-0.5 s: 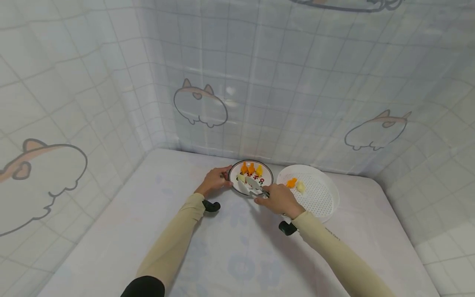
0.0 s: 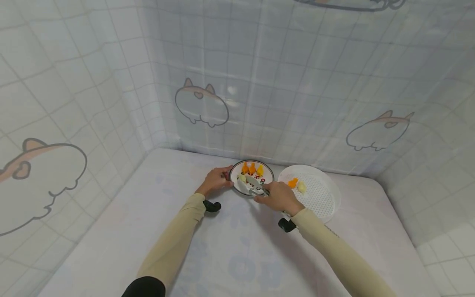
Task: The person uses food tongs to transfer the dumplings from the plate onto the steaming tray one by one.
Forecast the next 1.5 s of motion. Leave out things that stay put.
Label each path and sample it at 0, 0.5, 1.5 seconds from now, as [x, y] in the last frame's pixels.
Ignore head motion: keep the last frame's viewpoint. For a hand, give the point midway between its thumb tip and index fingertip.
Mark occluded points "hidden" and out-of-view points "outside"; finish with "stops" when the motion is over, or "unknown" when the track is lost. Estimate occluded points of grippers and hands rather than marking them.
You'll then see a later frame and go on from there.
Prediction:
white-tipped metal food tongs: [260, 191] [263, 192] [298, 184]
pale green dumpling: [243, 178] [245, 179] [276, 171]
right hand: [252, 195] [255, 195] [291, 189]

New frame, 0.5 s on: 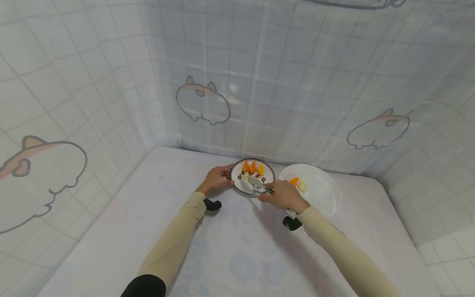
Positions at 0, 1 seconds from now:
white-tipped metal food tongs: [263, 190] [299, 182]
pale green dumpling: [246, 177] [277, 169]
right hand: [256, 193] [292, 187]

